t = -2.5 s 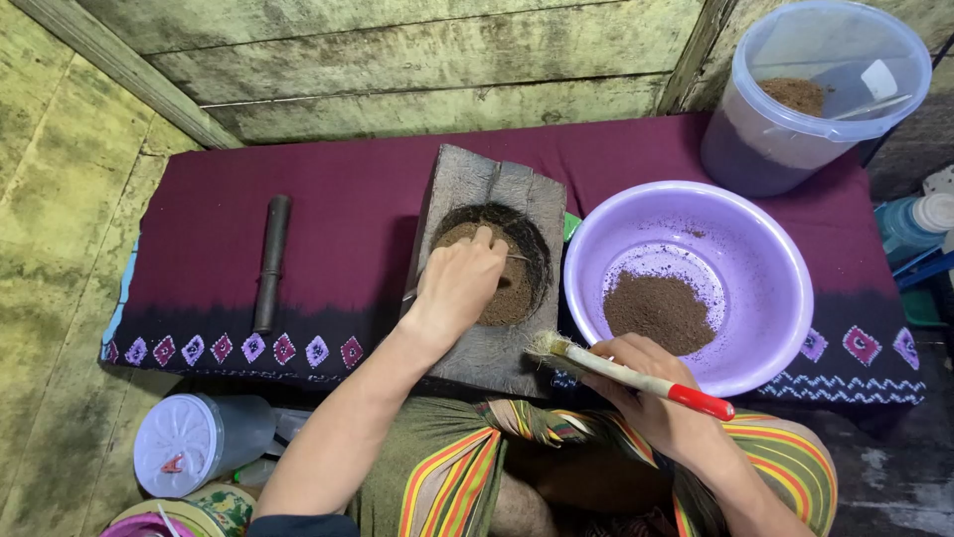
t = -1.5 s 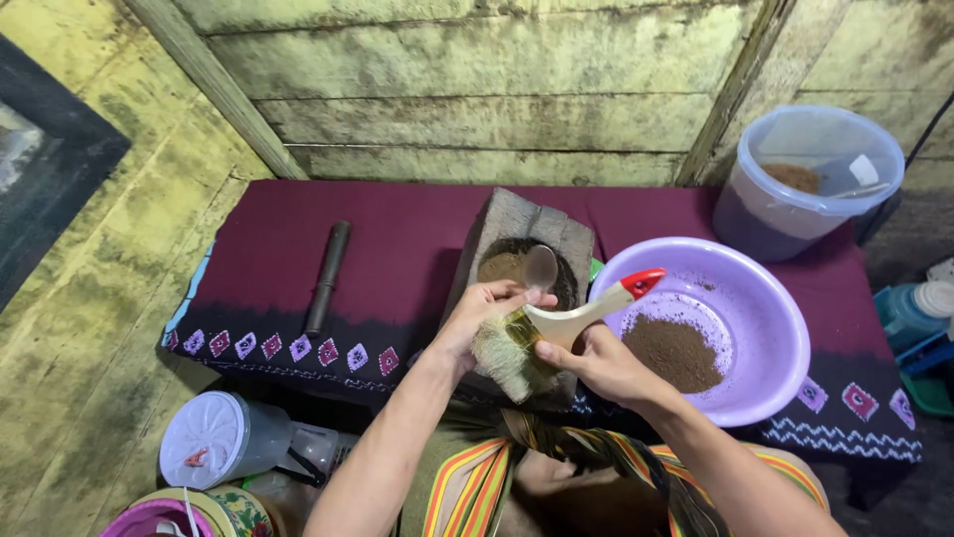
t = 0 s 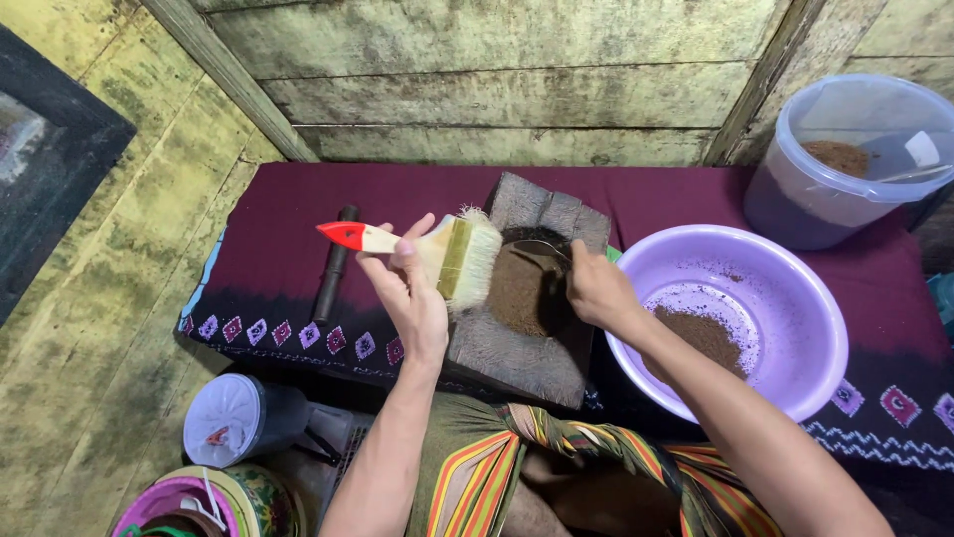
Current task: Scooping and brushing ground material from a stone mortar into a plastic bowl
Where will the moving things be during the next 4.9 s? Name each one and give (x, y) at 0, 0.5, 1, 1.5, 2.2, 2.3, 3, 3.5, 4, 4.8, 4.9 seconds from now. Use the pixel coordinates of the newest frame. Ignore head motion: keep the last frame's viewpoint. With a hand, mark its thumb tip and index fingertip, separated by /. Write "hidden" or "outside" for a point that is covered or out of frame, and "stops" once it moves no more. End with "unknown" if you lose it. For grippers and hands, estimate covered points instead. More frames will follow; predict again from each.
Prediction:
paintbrush with red-tipped handle: (425, 252) (449, 237) (430, 231) (453, 232) (462, 232) (461, 231) (472, 232) (471, 232) (597, 301) (561, 288) (549, 280)
metal spoon: (566, 258) (539, 254) (522, 286) (515, 279) (516, 297) (520, 301) (540, 299) (535, 294) (621, 233) (613, 237) (602, 244)
left hand: (403, 243)/(392, 231) (471, 251)/(453, 221) (455, 230)/(433, 221) (479, 246)/(461, 208) (475, 246)/(467, 207) (476, 247)/(467, 206) (487, 248)/(478, 208) (482, 246)/(476, 209) (577, 347)/(587, 307) (542, 325)/(547, 288) (543, 316)/(544, 292)
right hand: (572, 282)/(575, 268) (548, 271)/(544, 257) (533, 288)/(527, 284) (515, 294)/(518, 288) (534, 302)/(521, 292) (541, 309)/(530, 296) (553, 305)/(548, 299) (559, 298)/(545, 289) (628, 256)/(630, 242) (610, 248)/(619, 251) (603, 254)/(611, 257)

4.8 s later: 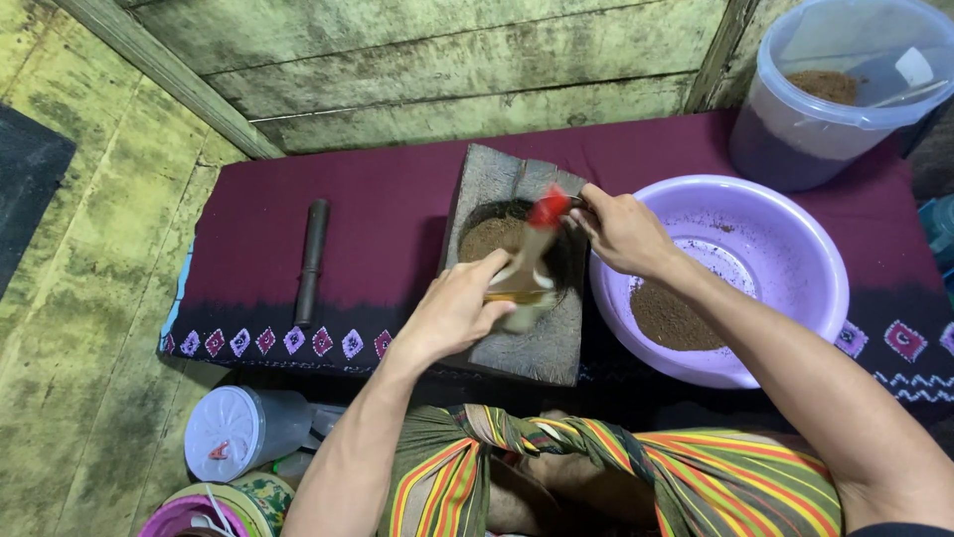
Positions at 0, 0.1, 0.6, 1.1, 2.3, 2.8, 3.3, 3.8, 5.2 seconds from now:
paintbrush with red-tipped handle: (526, 265) (512, 259) (446, 241) (445, 221) (400, 217) (361, 226) (375, 240) (383, 239) (387, 238)
metal spoon: (581, 204) (571, 213) (529, 237) (541, 216) (538, 224) (504, 268) (504, 237) (518, 241) (511, 231)
left hand: (510, 308)/(512, 268) (509, 298)/(508, 272) (471, 243)/(467, 210) (472, 250)/(463, 236) (424, 221)/(413, 202) (382, 212)/(363, 213) (446, 242)/(398, 230) (444, 239)/(397, 235) (455, 253)/(401, 224)
right hand: (580, 216)/(589, 218) (573, 223)/(583, 226) (514, 252)/(526, 264) (544, 239)/(544, 236) (548, 243)/(546, 231) (514, 273)/(494, 266) (516, 251)/(515, 234) (530, 250)/(524, 244) (526, 256)/(516, 234)

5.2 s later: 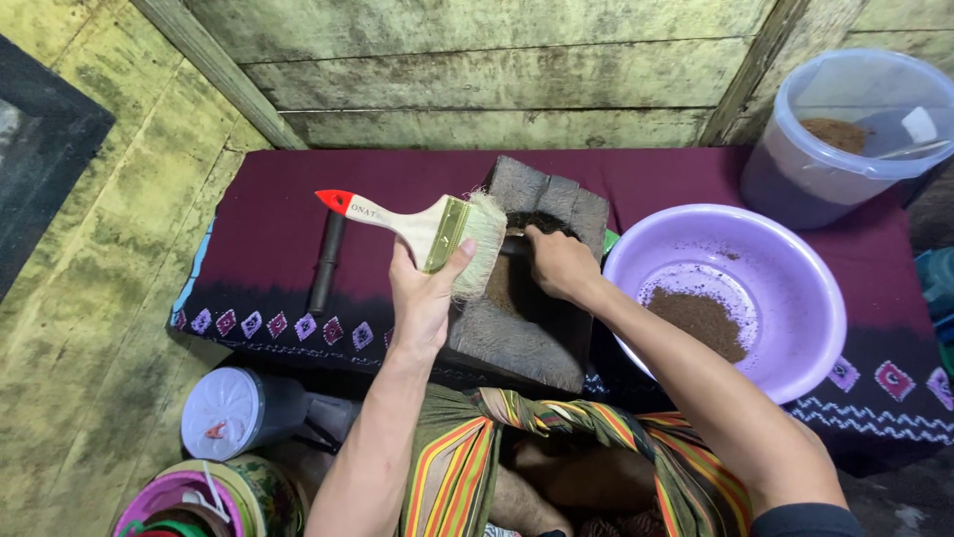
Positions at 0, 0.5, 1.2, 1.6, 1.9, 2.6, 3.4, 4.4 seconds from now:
paintbrush with red-tipped handle: (420, 230) (405, 221) (407, 213) (435, 209) (443, 202) (450, 202) (452, 204) (460, 205)
metal spoon: (528, 239) (515, 273) (514, 265) (509, 265) (504, 270) (503, 273) (513, 258) (532, 238)
left hand: (484, 249)/(433, 219) (462, 231)/(416, 214) (465, 229)/(410, 209) (460, 223)/(444, 211) (467, 221)/(442, 193) (473, 220)/(454, 215) stops
right hand: (541, 262)/(532, 242) (531, 280)/(516, 274) (528, 268)/(518, 259) (524, 267)/(520, 264) (522, 276)/(518, 275) (523, 278)/(520, 272) (527, 263)/(517, 258) (541, 251)/(540, 246)

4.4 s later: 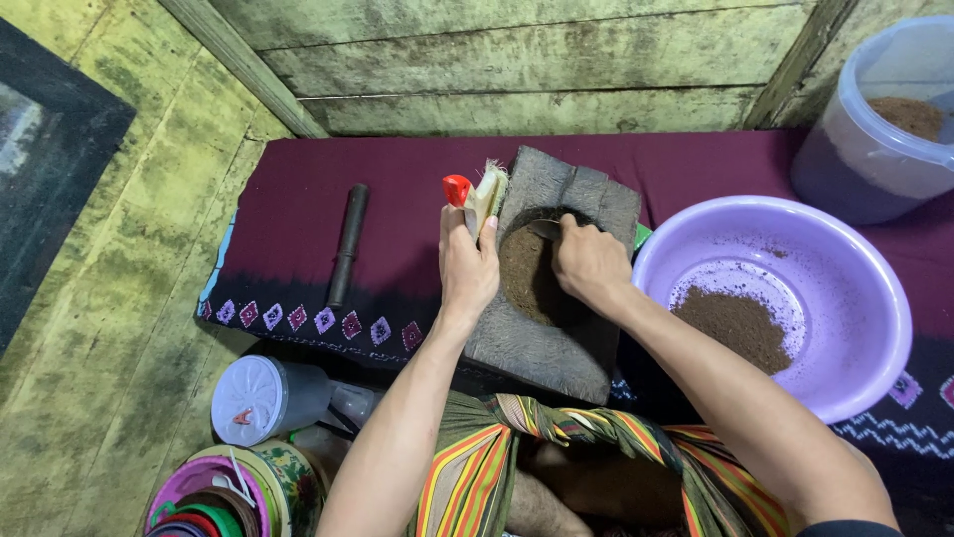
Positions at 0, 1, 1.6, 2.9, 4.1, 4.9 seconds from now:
metal spoon: (558, 230) (530, 263) (528, 261) (530, 273) stops
right hand: (566, 244)/(567, 238) (542, 269)/(540, 262) (542, 257)/(541, 261) (548, 285)/(546, 270) (545, 285)/(547, 277) (543, 273)/(542, 275)

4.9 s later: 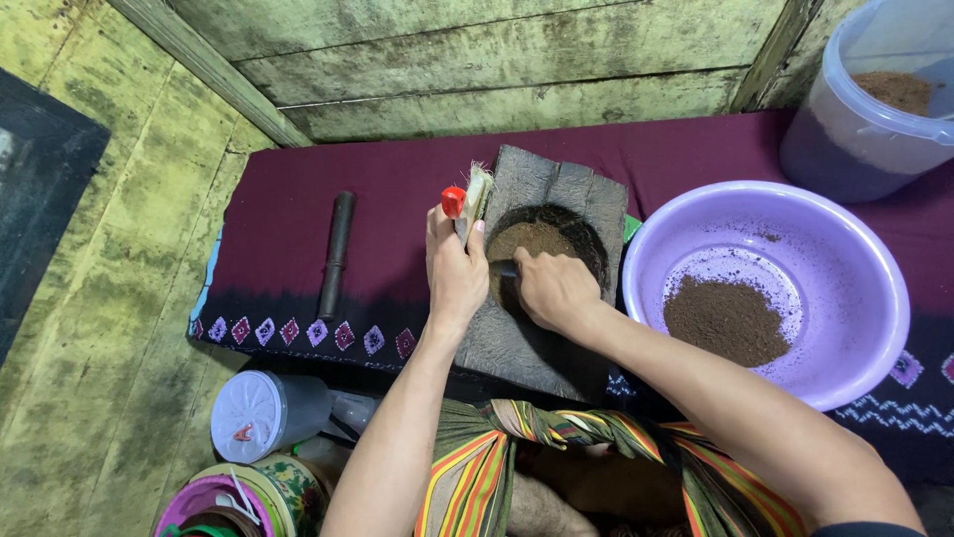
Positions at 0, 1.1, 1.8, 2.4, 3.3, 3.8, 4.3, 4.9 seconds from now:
metal spoon: (516, 270) (521, 256) (518, 259) (532, 251) (528, 255) (529, 293) (524, 259) (536, 265)
right hand: (532, 269)/(531, 270) (538, 262)/(535, 250) (537, 266)/(529, 254) (548, 260)/(545, 245) (541, 274)/(551, 252) (540, 282)/(554, 284) (527, 262)/(552, 274) (550, 262)/(570, 269)

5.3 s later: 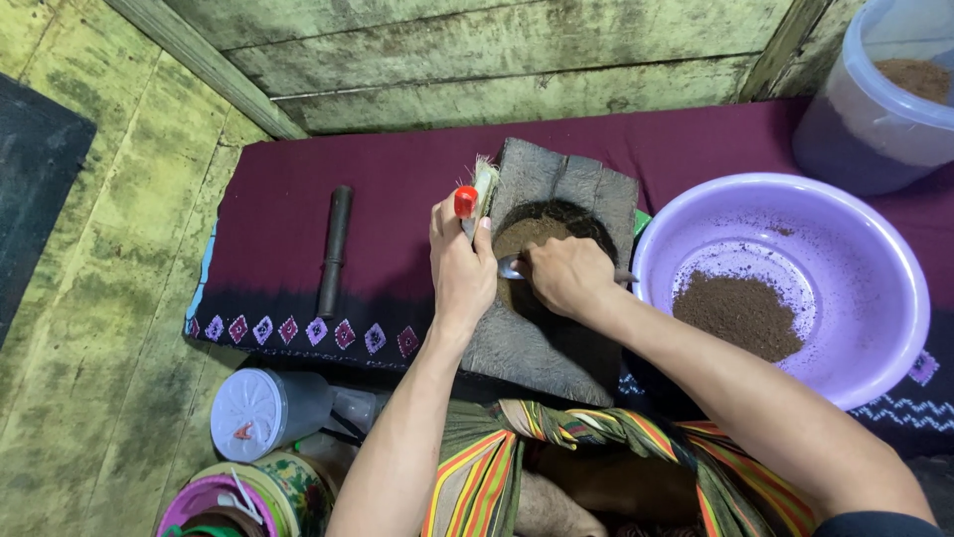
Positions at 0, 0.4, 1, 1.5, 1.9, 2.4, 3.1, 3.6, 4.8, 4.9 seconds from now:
paintbrush with red-tipped handle: (475, 194) (468, 196) (470, 196) (470, 197) (467, 197) (469, 198) (473, 191) (475, 186) (497, 198) (496, 197)
metal spoon: (525, 268) (527, 255) (538, 248) (548, 272) (537, 270) (526, 263) (548, 223) (533, 238) (552, 227) (543, 239)
right hand: (529, 252)/(550, 265) (544, 245)/(550, 249) (557, 238)/(557, 243) (559, 260)/(564, 262) (525, 265)/(536, 267) (526, 263)/(536, 257) (565, 229)/(558, 216) (552, 244)/(543, 229) (568, 239)/(562, 227) (557, 246)/(551, 234)

